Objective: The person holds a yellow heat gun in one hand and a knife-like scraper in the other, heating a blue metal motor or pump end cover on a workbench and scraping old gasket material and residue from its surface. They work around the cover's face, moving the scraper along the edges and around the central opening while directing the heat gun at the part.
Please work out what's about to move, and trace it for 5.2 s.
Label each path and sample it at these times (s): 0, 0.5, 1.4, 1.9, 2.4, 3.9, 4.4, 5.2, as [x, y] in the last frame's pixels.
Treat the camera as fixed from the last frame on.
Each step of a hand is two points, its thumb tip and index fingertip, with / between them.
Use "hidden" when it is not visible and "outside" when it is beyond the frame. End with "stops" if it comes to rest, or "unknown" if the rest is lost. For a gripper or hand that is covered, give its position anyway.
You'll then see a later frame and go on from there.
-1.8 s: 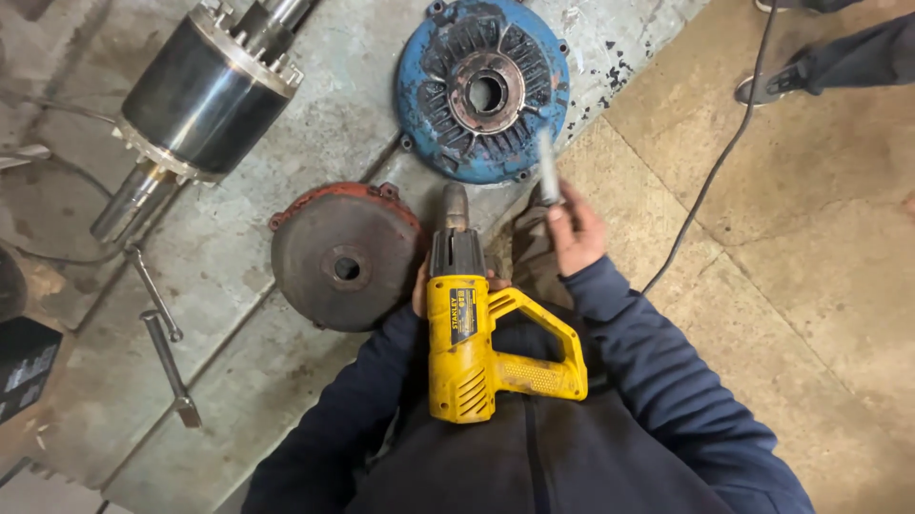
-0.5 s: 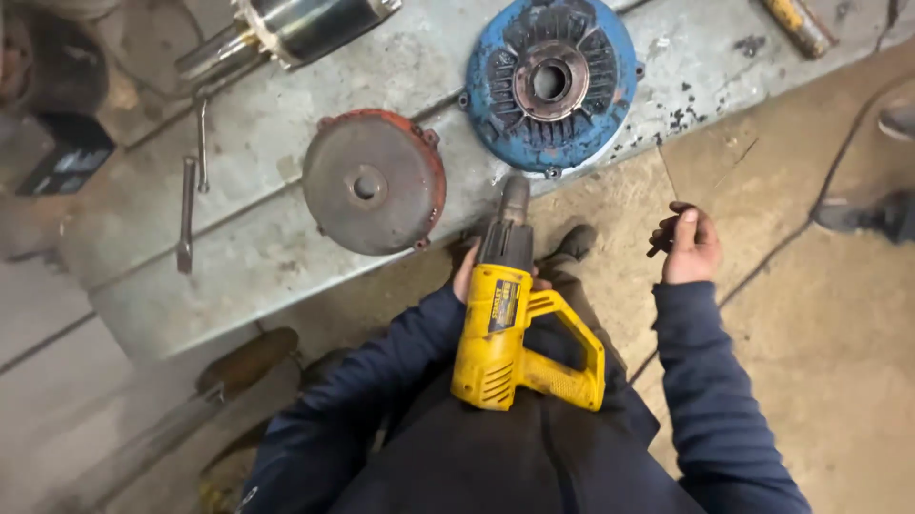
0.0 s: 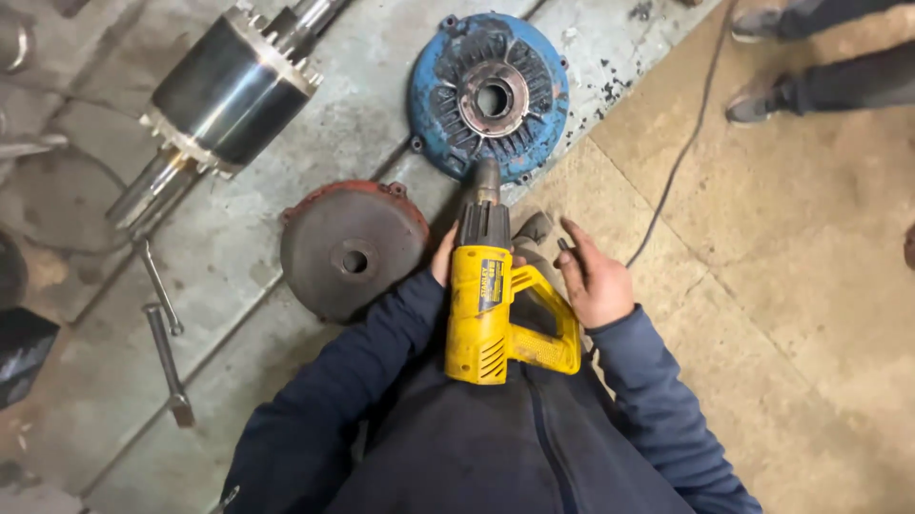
knife-like scraper: [558, 237] [531, 205] [515, 184] [522, 195] [525, 195] [528, 199] stops
right hand: [565, 253]/[565, 219] [550, 232]/[541, 202] [537, 214]/[529, 187] [539, 217]/[531, 197] [543, 218]/[537, 198] [528, 224]/[536, 207] [528, 222]/[535, 202] [535, 220]/[535, 197]

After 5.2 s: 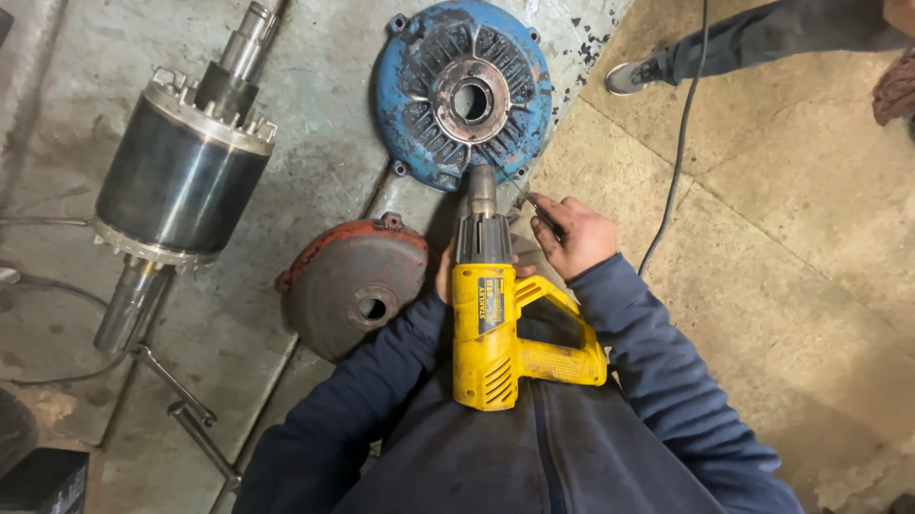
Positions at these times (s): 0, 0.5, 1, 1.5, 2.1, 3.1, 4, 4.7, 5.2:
knife-like scraper: [529, 203] [521, 203] [527, 186] [534, 187] [520, 196] [515, 189] [521, 181] stops
left hand: [457, 230]/[506, 228] [454, 230]/[504, 239] [455, 233]/[508, 244] [458, 236]/[508, 238] [458, 235]/[511, 236] [463, 241]/[511, 256] [472, 241]/[523, 265] [465, 238]/[525, 265] [461, 242]/[520, 267]
right hand: [535, 224]/[531, 199] [536, 221]/[542, 198] [544, 209]/[550, 204] [546, 209]/[550, 201] [542, 234]/[532, 196] [535, 243]/[524, 202] [554, 228]/[532, 190] [550, 214]/[541, 184] [547, 225]/[537, 194]

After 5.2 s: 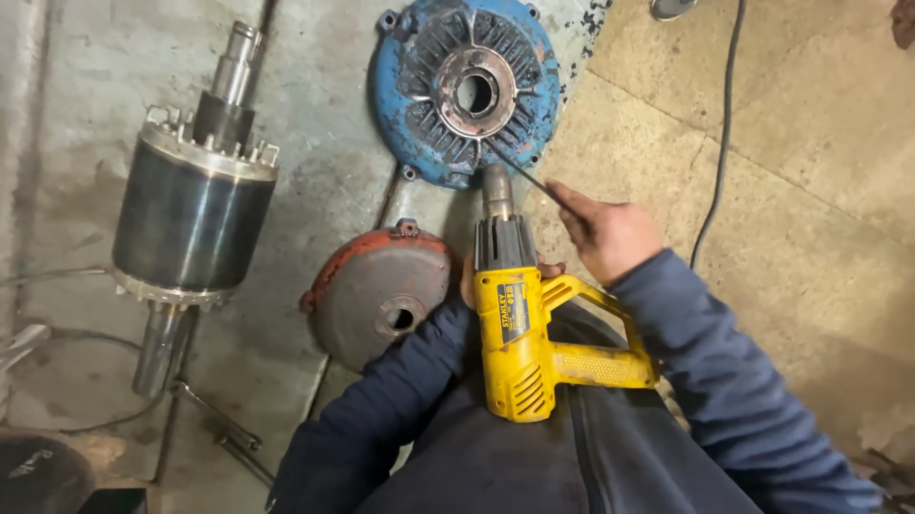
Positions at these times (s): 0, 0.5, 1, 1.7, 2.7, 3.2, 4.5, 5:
yellow heat gun: [515, 323] [525, 345] [518, 341] [518, 342] [510, 341] stops
knife-like scraper: [528, 176] [536, 192] [533, 210] [531, 202] [526, 200] [527, 192] [526, 186] [522, 197]
left hand: [477, 239]/[540, 260] [500, 248]/[544, 279] [488, 248]/[540, 276] [492, 251]/[543, 277] [489, 254]/[530, 274] [485, 255]/[528, 269] [486, 253]/[539, 264] [477, 252]/[533, 254]

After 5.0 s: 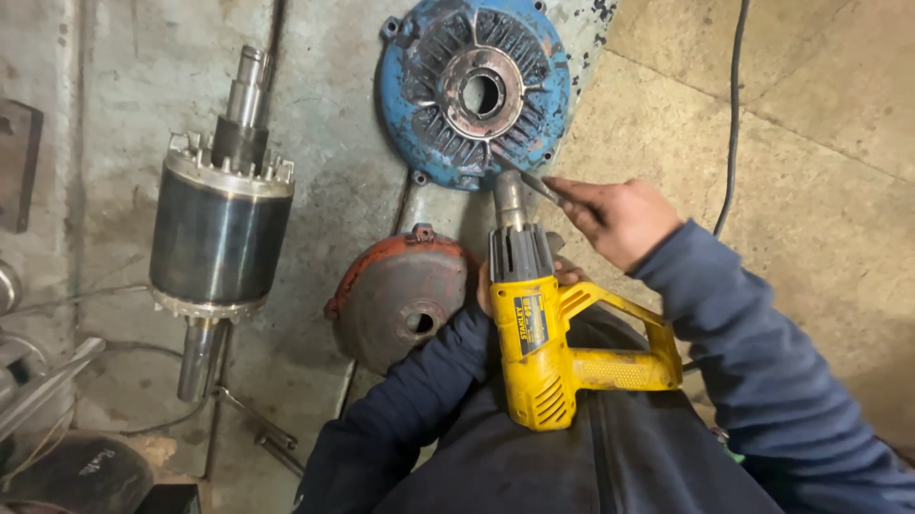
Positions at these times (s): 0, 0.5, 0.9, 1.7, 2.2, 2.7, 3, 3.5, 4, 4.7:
knife-like scraper: [536, 183] [547, 165] [533, 158] [536, 171] [549, 153] [551, 164] [546, 179] [561, 170] [548, 172] [548, 172]
left hand: [497, 242]/[554, 242] [508, 239]/[555, 243] [508, 238]/[559, 259] [504, 238]/[558, 258] [500, 238]/[560, 261] [496, 238]/[555, 249] [498, 241]/[553, 248] [505, 236]/[561, 252] stops
right hand: [574, 207]/[556, 181] [576, 187]/[565, 162] [574, 186]/[558, 159] [565, 193]/[554, 171] [574, 188]/[563, 167] [570, 189]/[558, 169] [570, 192]/[559, 170] [594, 201]/[582, 175] [591, 204]/[575, 174] [600, 210]/[571, 173]

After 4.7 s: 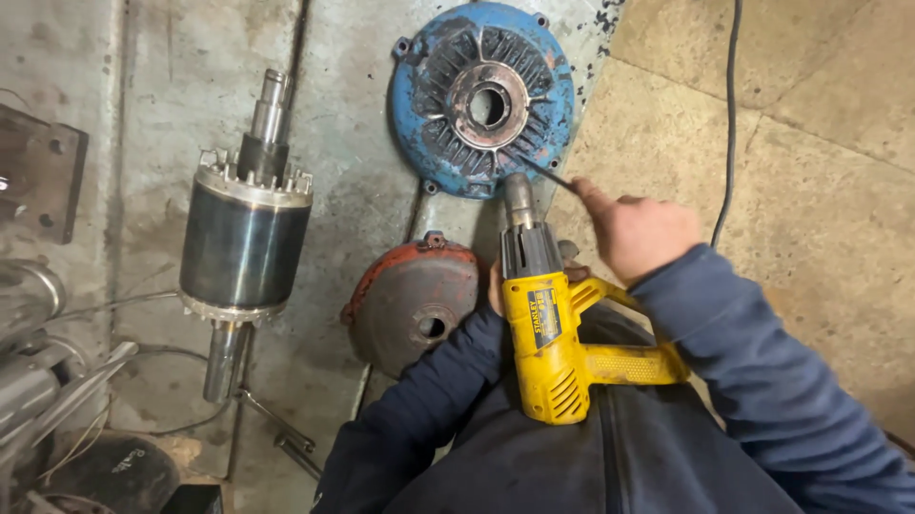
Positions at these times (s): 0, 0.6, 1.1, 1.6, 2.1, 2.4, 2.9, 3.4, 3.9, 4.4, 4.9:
knife-like scraper: [550, 176] [564, 174] [546, 163] [565, 172] [567, 175] [577, 170] [566, 163] [571, 134] [568, 164] [560, 171] [550, 207]
left hand: [505, 241]/[567, 256] [502, 243]/[558, 253] [502, 244]/[561, 255] [468, 244]/[523, 253] [465, 245]/[524, 253] [464, 247]/[525, 256] [501, 244]/[577, 254] [501, 245]/[568, 257] [504, 241]/[564, 255] [500, 236]/[557, 250] [497, 239]/[560, 251]
right hand: [603, 213]/[573, 177] [604, 213]/[576, 179] [581, 217]/[568, 171] [593, 218]/[580, 177] [600, 229]/[579, 187] [609, 221]/[594, 177] [596, 212]/[590, 173] [604, 143]/[592, 126] [605, 184]/[592, 162] [603, 202]/[591, 178] [592, 227]/[580, 209]

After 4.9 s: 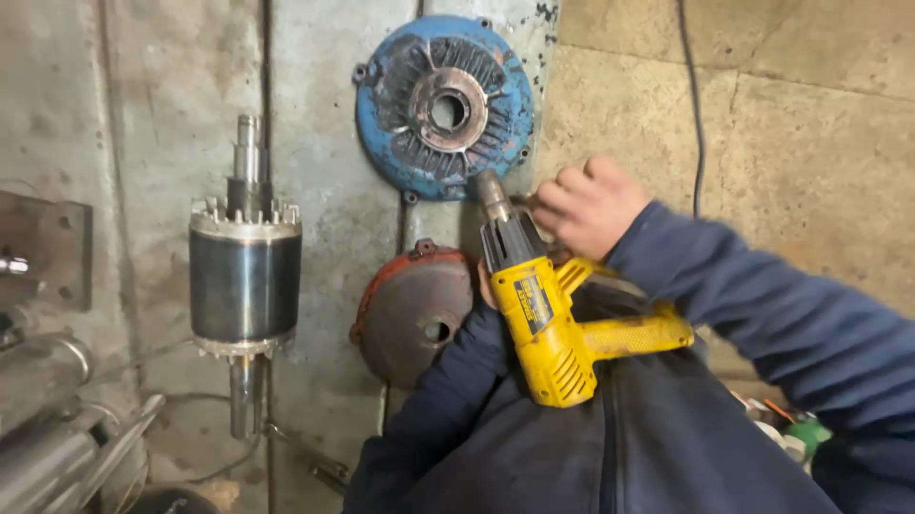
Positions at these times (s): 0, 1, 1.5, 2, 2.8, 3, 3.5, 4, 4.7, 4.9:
yellow heat gun: [536, 310] [540, 309] [545, 317] [546, 315] [548, 316] [548, 316] [550, 319] [549, 324] [562, 312] [577, 301]
knife-like scraper: [522, 200] [564, 145] [562, 144] [561, 151] [550, 150] [556, 142] [559, 153] [556, 166] [568, 157] [573, 155]
left hand: [488, 241]/[551, 246] [489, 242]/[554, 246] [493, 243]/[558, 252] [491, 244]/[557, 248] [494, 242]/[563, 252] [494, 242]/[562, 251] [495, 244]/[565, 254] [497, 248]/[564, 259] [510, 239]/[575, 250] [520, 236]/[589, 245]
right hand: [566, 214]/[552, 198] [586, 151]/[607, 152] [590, 143]/[604, 141] [579, 154]/[594, 174] [576, 158]/[586, 161] [583, 156]/[591, 160] [583, 158]/[606, 163] [584, 177]/[589, 181] [593, 166]/[614, 169] [595, 161]/[612, 159]

